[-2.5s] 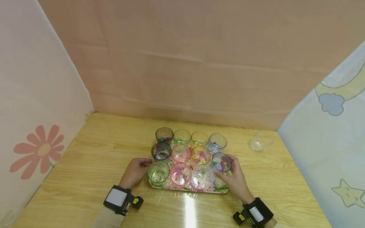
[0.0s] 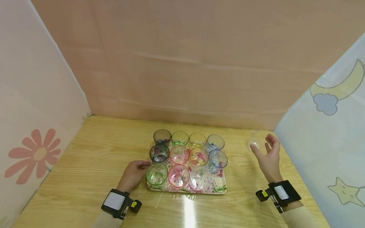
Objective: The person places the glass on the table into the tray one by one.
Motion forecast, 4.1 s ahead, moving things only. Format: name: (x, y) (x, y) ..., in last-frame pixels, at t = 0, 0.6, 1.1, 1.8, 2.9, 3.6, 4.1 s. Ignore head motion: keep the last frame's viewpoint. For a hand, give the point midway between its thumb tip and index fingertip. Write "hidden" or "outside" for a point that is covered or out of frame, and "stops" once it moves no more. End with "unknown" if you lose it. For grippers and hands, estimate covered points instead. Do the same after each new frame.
clear colorless drinking glass: (259, 141) (259, 141) (259, 142) (258, 141) (250, 149) (238, 174) (226, 182)
right hand: (266, 140) (274, 140) (266, 141) (265, 141) (255, 150) (242, 177) (230, 186)

